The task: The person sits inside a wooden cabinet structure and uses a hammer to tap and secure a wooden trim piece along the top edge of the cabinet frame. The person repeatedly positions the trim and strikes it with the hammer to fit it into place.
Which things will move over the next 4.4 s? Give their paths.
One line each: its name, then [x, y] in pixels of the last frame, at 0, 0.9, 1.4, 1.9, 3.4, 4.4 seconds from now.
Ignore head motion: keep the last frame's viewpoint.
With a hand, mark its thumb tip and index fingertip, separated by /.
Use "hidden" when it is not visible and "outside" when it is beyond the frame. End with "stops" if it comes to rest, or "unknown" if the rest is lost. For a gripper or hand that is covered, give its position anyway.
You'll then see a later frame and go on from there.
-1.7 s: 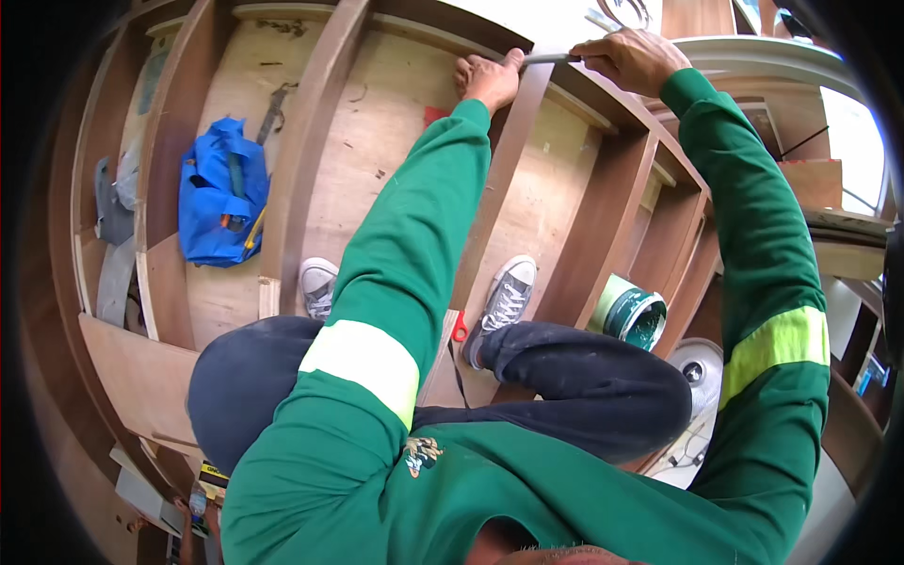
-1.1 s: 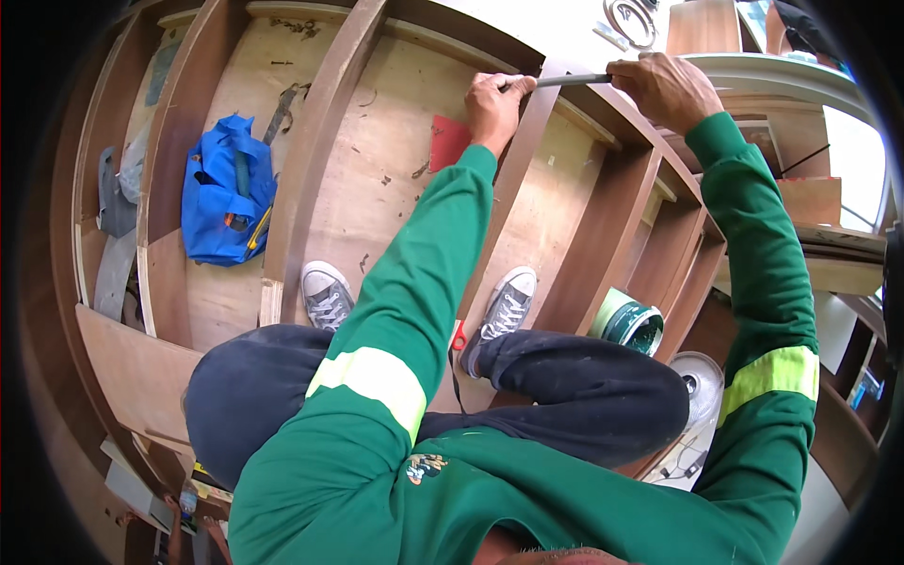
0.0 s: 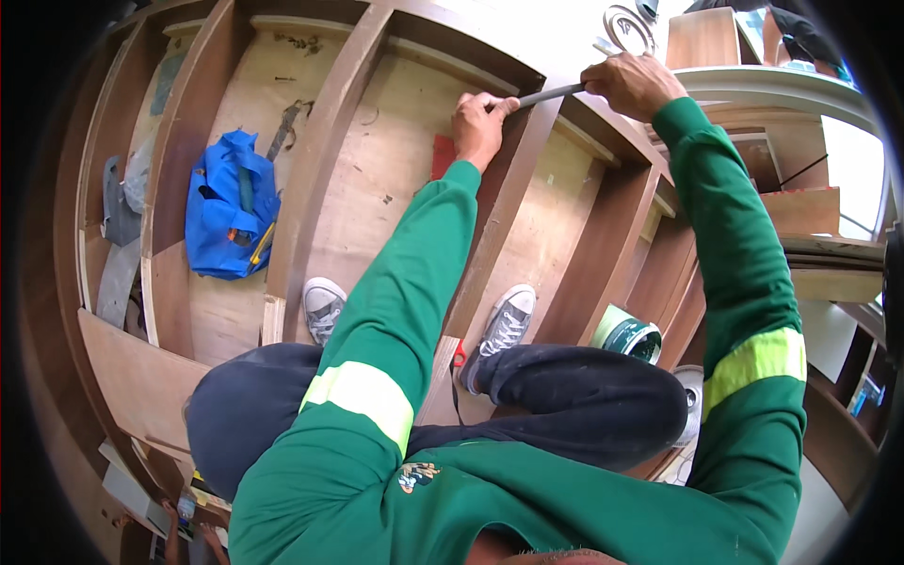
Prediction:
metal hand file with wooden handle: [559, 92] [551, 81] [550, 80] [545, 84] [549, 79] [732, 262]
left hand: [517, 99]/[495, 103] [511, 84]/[489, 93] [505, 89]/[485, 99] [507, 92]/[488, 101] [502, 70]/[476, 75] [526, 103]/[507, 92]
right hand: [595, 76]/[588, 78] [593, 68]/[586, 71] [581, 67]/[574, 69] [586, 73]/[578, 75] [591, 82]/[587, 83] [732, 340]/[741, 318]

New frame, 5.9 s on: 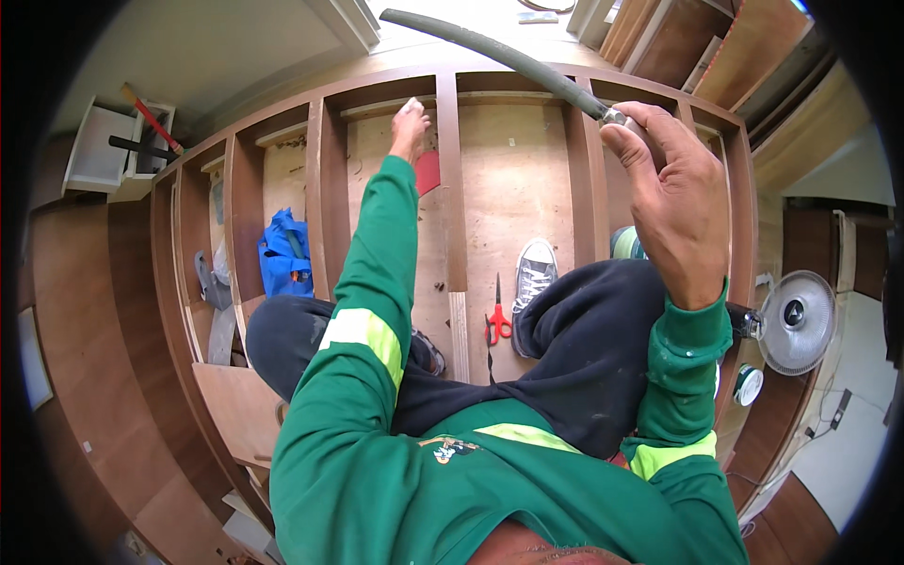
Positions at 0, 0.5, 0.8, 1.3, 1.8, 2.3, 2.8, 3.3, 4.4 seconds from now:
metal hand file with wooden handle: [544, 73] [494, 79] [512, 70] [510, 74] [476, 78] [423, 101] [498, 150] [465, 150] [455, 80]
left hand: [422, 105]/[418, 98] [440, 98]/[434, 102] [405, 126]/[393, 118] [458, 78]/[438, 87] [455, 108]/[438, 110] [457, 186]/[445, 174] [476, 239]/[452, 238] [477, 244]/[459, 246] [480, 246]/[459, 246]
right hand: [617, 132]/[626, 119] [568, 122]/[583, 114] [578, 120]/[593, 110] [579, 120]/[593, 111] [536, 108]/[551, 88] [477, 130]/[505, 98] [544, 174]/[530, 146] [496, 133]/[473, 134] [486, 70]/[467, 76]

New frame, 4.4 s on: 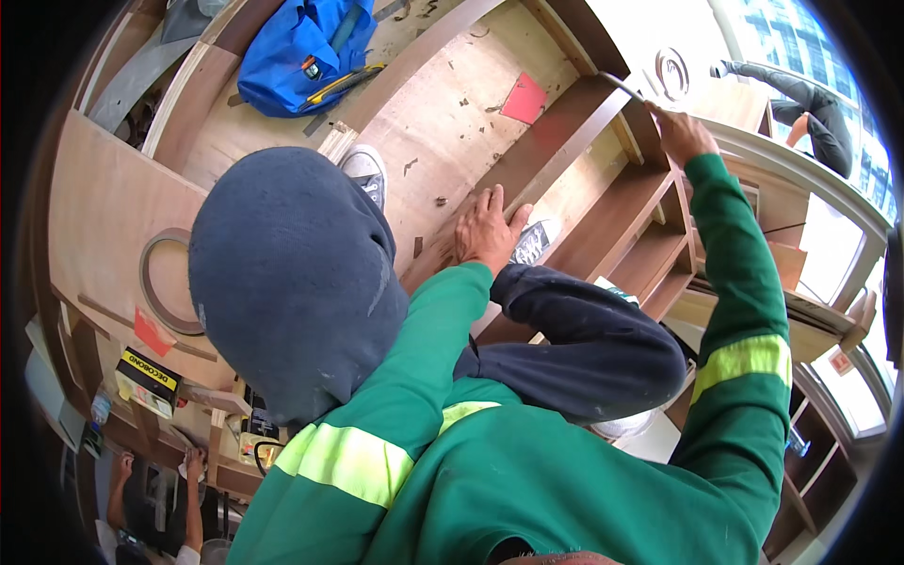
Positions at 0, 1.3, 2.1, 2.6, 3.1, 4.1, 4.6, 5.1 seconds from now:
metal hand file with wooden handle: [633, 93] [655, 97] [636, 89] [631, 80] [632, 85] [619, 79] [609, 105] [601, 109]
left hand: [526, 209]/[493, 186] [607, 94]/[593, 81] [601, 89]/[582, 82] [587, 78]/[572, 74] [576, 80]/[563, 79] [569, 77]/[560, 80] [561, 96]/[554, 98] [547, 98]/[540, 100]
right hand: [661, 123]/[640, 102] [695, 111]/[687, 102] [681, 101]/[672, 94] [673, 91]/[665, 85] [663, 80]/[656, 75] [657, 83]/[649, 78] [653, 112]/[641, 107] [649, 127]/[637, 116]

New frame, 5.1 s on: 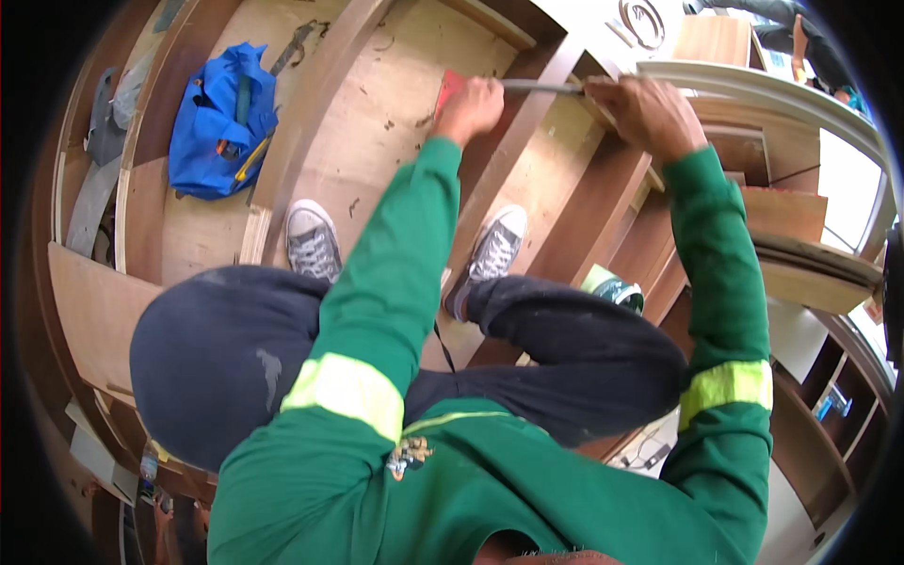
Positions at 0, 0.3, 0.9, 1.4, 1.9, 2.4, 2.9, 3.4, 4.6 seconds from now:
metal hand file with wooden handle: [551, 86] [527, 149] [505, 173] [480, 207] [489, 200] [563, 186] [560, 99] [570, 73] [561, 84]
left hand: [490, 88]/[487, 91] [470, 137]/[465, 140] [454, 162]/[443, 163] [445, 198]/[442, 189] [444, 139]/[429, 115] [580, 173]/[558, 137] [523, 129]/[504, 155] [525, 95]/[514, 97] [532, 114]/[511, 104]
right hand: [606, 96]/[591, 85] [586, 157]/[568, 147] [556, 217]/[543, 202] [522, 254]/[512, 235] [527, 268]/[534, 259] [545, 208]/[540, 187] [529, 100]/[546, 96] [535, 67]/[551, 71] [539, 81]/[543, 79]

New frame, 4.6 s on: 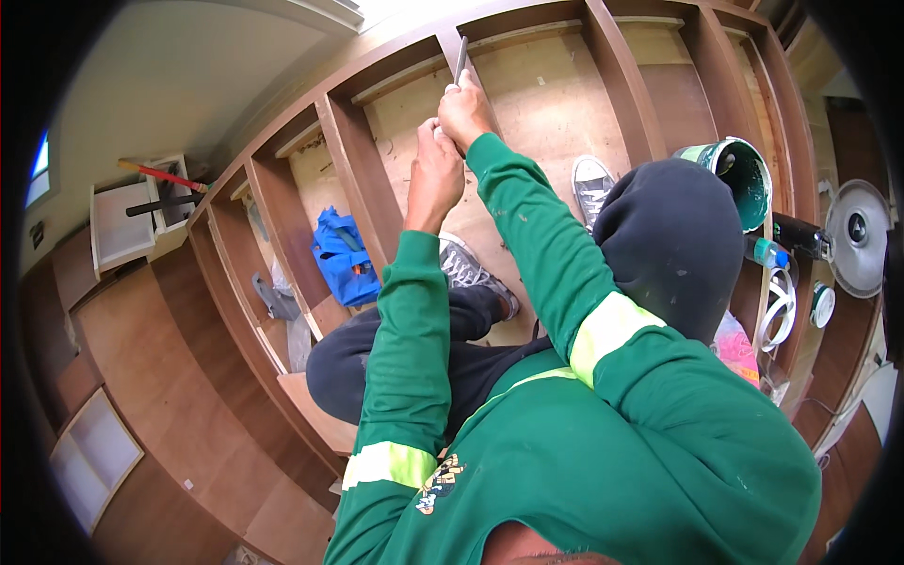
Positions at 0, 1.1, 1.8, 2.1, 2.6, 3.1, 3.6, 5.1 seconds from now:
metal hand file with wooden handle: [458, 73] [470, 80] [473, 98] [487, 88] [466, 99] [482, 86] [480, 92] [492, 150]
left hand: [442, 126]/[445, 125] [462, 140]/[460, 139] [474, 166]/[464, 158] [483, 139]/[468, 133] [477, 155]/[461, 145] [486, 156]/[464, 139] [485, 145]/[472, 140] [484, 109]/[488, 92]
right hand: [451, 86]/[466, 72] [459, 99]/[464, 86] [467, 119]/[479, 100] [472, 107]/[475, 96] [467, 114]/[469, 101] [468, 105]/[468, 92] [478, 101]/[484, 91] [489, 194]/[510, 189]

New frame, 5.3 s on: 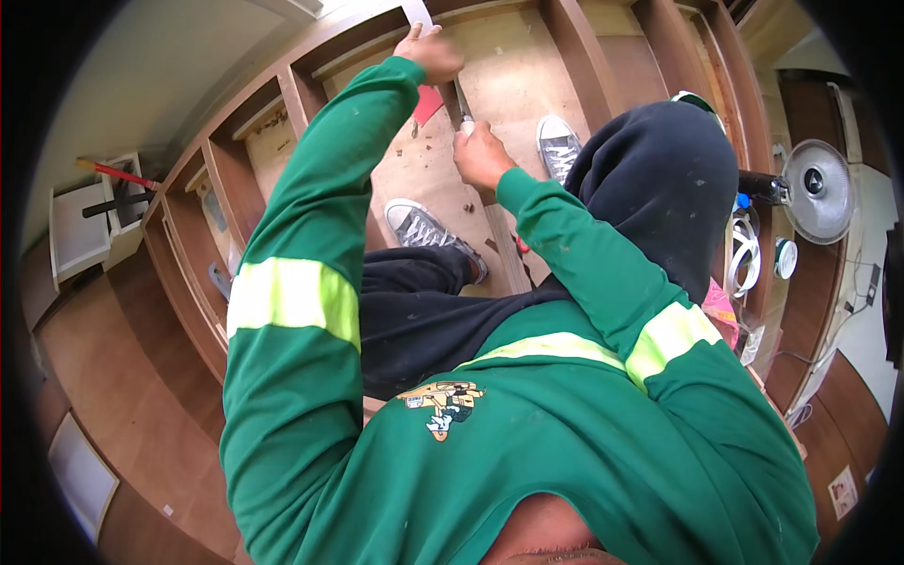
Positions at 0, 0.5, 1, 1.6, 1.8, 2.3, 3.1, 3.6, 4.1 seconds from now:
metal hand file with wooden handle: [463, 105] [454, 109] [456, 114] [469, 130] [475, 135] [484, 125] [493, 132] [494, 138] [485, 141]
left hand: [445, 69]/[444, 63] [443, 71]/[437, 71] [457, 73]/[447, 73] [457, 93]/[452, 90] [458, 101]/[452, 98] [474, 88]/[467, 88] [487, 89]/[475, 91] [485, 101]/[479, 96] [489, 96]/[478, 92]
right hand: [456, 137]/[475, 135] [455, 147]/[476, 147] [455, 145]/[473, 137] [468, 171]/[486, 174] [473, 173]/[492, 174] [485, 164]/[506, 172] [495, 173]/[510, 182] [499, 177]/[511, 193] [485, 175]/[501, 188]

